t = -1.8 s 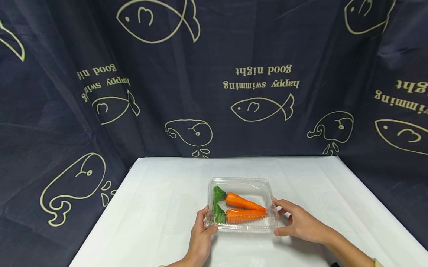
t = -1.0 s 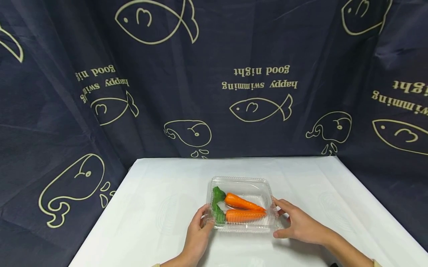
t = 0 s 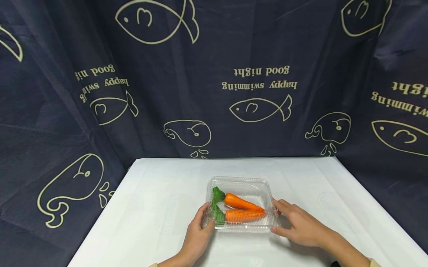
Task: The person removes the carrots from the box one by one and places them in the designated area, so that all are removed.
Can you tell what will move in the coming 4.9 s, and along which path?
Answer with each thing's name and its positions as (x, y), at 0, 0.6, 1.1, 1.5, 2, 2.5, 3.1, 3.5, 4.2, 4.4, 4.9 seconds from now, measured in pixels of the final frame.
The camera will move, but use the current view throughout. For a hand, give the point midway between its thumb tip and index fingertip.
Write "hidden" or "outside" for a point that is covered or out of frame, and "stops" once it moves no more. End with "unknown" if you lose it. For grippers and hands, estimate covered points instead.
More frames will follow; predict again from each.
clear plastic clamshell box: (241, 205) (242, 205) (241, 204) (241, 204) (242, 203) (242, 204) (242, 204) (242, 204) (242, 197) stops
right hand: (272, 214) (272, 213) (272, 211) (273, 210) (273, 209) (273, 208) (275, 204) (276, 191) (273, 172) (273, 170) (270, 166)

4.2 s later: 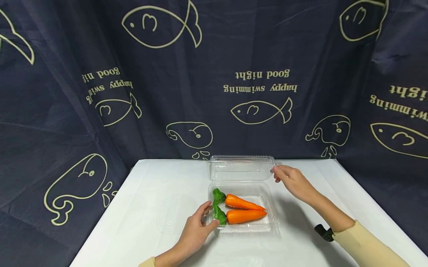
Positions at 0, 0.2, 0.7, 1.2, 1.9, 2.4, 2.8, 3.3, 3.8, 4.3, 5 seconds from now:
right hand: (274, 173) (273, 171) (271, 167) (270, 161) (267, 159) (266, 158) (264, 161) (263, 164) (263, 167) (263, 173) (263, 173)

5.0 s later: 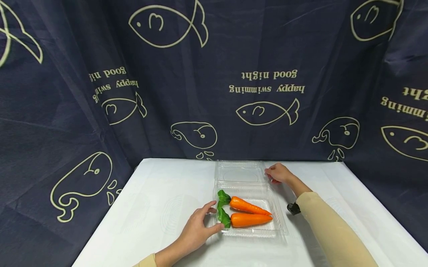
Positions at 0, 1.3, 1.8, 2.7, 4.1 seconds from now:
right hand: (268, 175) (267, 175) (261, 187) (250, 195) (251, 209)

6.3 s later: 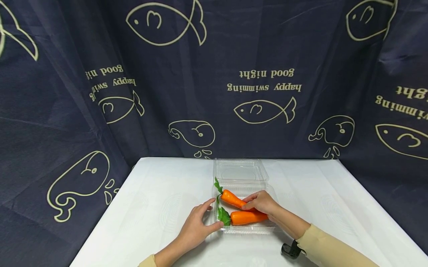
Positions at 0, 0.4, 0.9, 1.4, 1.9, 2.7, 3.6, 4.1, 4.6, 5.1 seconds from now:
orange carrot with green leaves: (235, 201) (235, 199) (236, 196) (237, 192) (243, 185) (260, 176) (280, 171) (292, 172) (304, 174) (311, 176)
right hand: (243, 207) (243, 206) (243, 202) (246, 198) (251, 192) (267, 183) (287, 177) (298, 178) (310, 181) (320, 183)

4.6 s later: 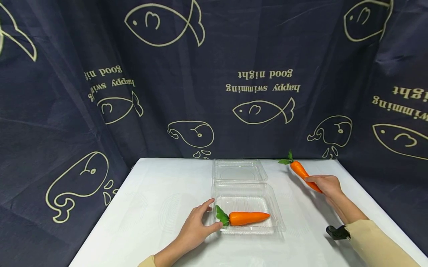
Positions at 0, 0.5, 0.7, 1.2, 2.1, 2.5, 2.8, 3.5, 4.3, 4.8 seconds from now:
orange carrot with green leaves: (302, 174) (310, 176) stops
right hand: (309, 181) (319, 183) (321, 184) (322, 185) (322, 187) (322, 187) (323, 187) (324, 185) (308, 176) (297, 175)

